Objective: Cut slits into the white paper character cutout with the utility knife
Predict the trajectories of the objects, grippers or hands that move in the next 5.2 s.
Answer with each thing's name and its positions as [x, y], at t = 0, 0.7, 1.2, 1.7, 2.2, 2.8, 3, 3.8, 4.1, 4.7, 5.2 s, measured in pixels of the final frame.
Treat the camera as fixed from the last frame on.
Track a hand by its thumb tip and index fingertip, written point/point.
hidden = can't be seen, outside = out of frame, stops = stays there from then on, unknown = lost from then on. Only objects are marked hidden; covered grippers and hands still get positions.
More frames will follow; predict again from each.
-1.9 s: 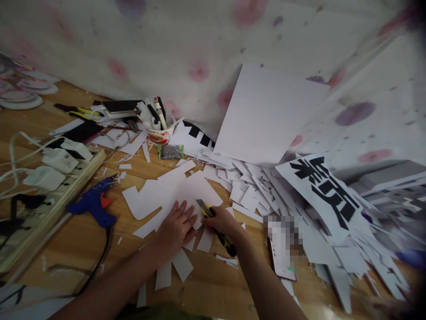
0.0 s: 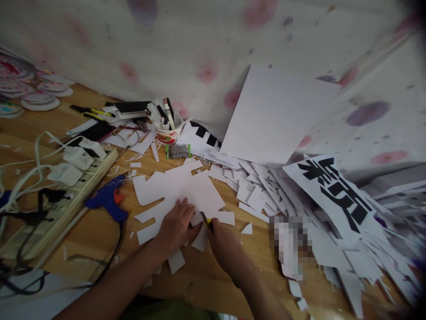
yellow and black utility knife: [210, 225] [207, 224] [207, 223] [241, 264] [324, 293] [320, 291] [320, 290] [255, 251] [217, 233] [214, 228] [214, 224]
left hand: [196, 222]/[197, 213] [196, 221]/[198, 216] [194, 221]/[198, 217] [192, 220]/[196, 215] [194, 219]/[196, 216] [195, 219]/[197, 217] [195, 218]/[197, 216] [194, 222]/[198, 220] [195, 224]/[200, 220] [194, 225]/[202, 224] [193, 225]/[202, 223]
right hand: [210, 229]/[209, 229] [213, 230]/[209, 215] [213, 229]/[211, 228] [232, 240]/[231, 242] [303, 274]/[318, 282] [299, 272]/[317, 278] [299, 272]/[318, 276] [246, 232]/[249, 230] [210, 217]/[211, 210] [203, 222]/[203, 215] [199, 220]/[203, 216]

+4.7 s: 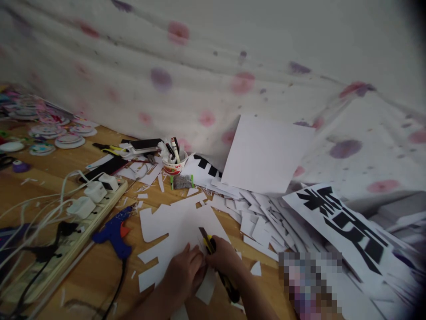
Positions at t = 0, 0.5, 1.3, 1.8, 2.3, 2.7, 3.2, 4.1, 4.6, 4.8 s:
white paper character cutout: [183, 236] [182, 236] [190, 225] [192, 213] [190, 207] [188, 199] [183, 206] [185, 225] [184, 225] [192, 227]
yellow and black utility knife: [221, 267] [221, 261] [220, 262] [223, 270] [256, 259] [252, 277] [252, 277] [252, 277] [251, 271] [253, 268]
left hand: [200, 262]/[208, 261] [199, 262]/[208, 259] [211, 269]/[214, 260] [198, 240]/[198, 251] [195, 237]/[189, 246] [193, 234]/[190, 241] [188, 239]/[189, 242] [192, 248]/[189, 265] [194, 247]/[191, 254] [203, 252]/[206, 253]
right hand: [209, 258]/[209, 250] [205, 256]/[209, 251] [211, 239]/[212, 241] [214, 242]/[215, 239] [251, 251]/[251, 252] [212, 244]/[206, 244] [196, 229]/[189, 248] [196, 241]/[193, 260] [246, 264]/[254, 256] [249, 265]/[254, 253]

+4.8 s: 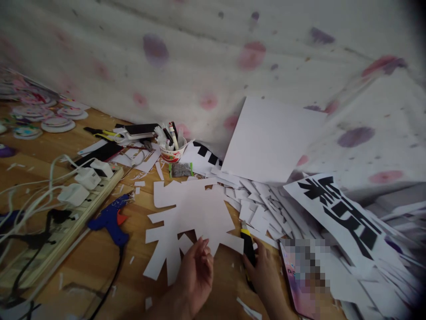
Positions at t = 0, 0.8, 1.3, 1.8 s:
white paper character cutout: [190, 215] [188, 206] stops
yellow and black utility knife: [250, 254] [211, 224] [207, 222] [204, 218]
left hand: [201, 239]/[204, 240] [203, 238]/[199, 213] stops
right hand: [246, 251]/[252, 239] [211, 228]/[209, 212] [207, 225]/[205, 211] [209, 225]/[204, 207]

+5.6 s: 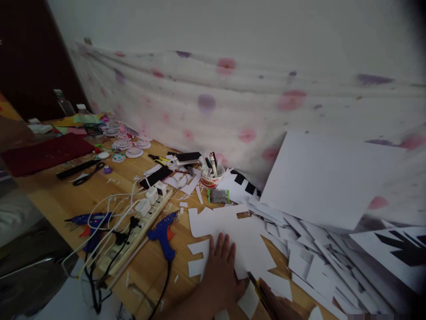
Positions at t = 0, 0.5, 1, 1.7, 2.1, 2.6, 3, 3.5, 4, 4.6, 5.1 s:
white paper character cutout: [234, 242] [233, 240] [231, 237] [230, 235] [230, 234] [229, 235] [231, 237] [228, 239] [228, 239] [227, 240] [225, 241]
yellow and black utility knife: hidden hidden [263, 300] [264, 296] [264, 291] [304, 297] [314, 319] stops
left hand: [251, 280]/[236, 243] [249, 281]/[235, 244] [248, 278]/[236, 243] [244, 276]/[237, 242] [243, 275]/[236, 242] [243, 275]/[240, 247] [245, 275]/[241, 252] [239, 274]/[239, 254] [236, 269]/[238, 252] [228, 244]/[232, 236] [223, 246]/[232, 226]

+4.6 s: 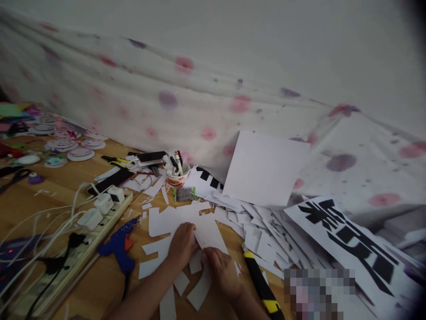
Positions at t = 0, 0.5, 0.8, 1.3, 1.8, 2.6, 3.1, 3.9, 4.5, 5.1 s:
white paper character cutout: [192, 236] [189, 238] [190, 244] [193, 246] [194, 248] [191, 250] [189, 255] [199, 240] [195, 237] [195, 237]
yellow and black utility knife: [262, 286] [262, 286] [262, 286] [259, 278] [256, 271] [238, 270] [240, 262] [246, 285] [216, 252] [215, 253]
left hand: [193, 241]/[197, 232] [188, 244]/[196, 222] [184, 249]/[194, 222] [184, 251]/[196, 227] [187, 246]/[197, 230] [191, 236]/[193, 222] [192, 227]/[198, 213] [195, 252]/[197, 232] [201, 259]/[198, 235] [201, 259]/[198, 235]
right hand: [208, 256]/[201, 252] [207, 247]/[197, 238] [202, 238]/[196, 233] [220, 214]/[218, 218] [253, 270]/[257, 260] [232, 249]/[232, 251] [232, 250]/[236, 241] [232, 257]/[230, 259] [218, 254]/[211, 238] [218, 254]/[210, 238]

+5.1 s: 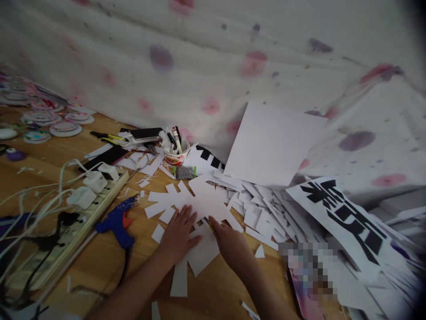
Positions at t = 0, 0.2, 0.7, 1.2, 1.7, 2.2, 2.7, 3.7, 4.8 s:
white paper character cutout: [194, 215] [195, 215] [196, 215] [197, 214] hidden hidden hidden [200, 216] [209, 204]
yellow and black utility knife: [214, 229] [211, 224] [211, 223] [210, 223] [211, 224] [210, 225] [212, 225] [241, 220] [263, 251]
right hand: [218, 231]/[210, 216] [219, 230]/[209, 215] [219, 227]/[209, 216] [216, 226]/[210, 222] [217, 225]/[210, 221] [217, 226]/[210, 221] [214, 228]/[209, 224] [238, 220]/[237, 210] unknown

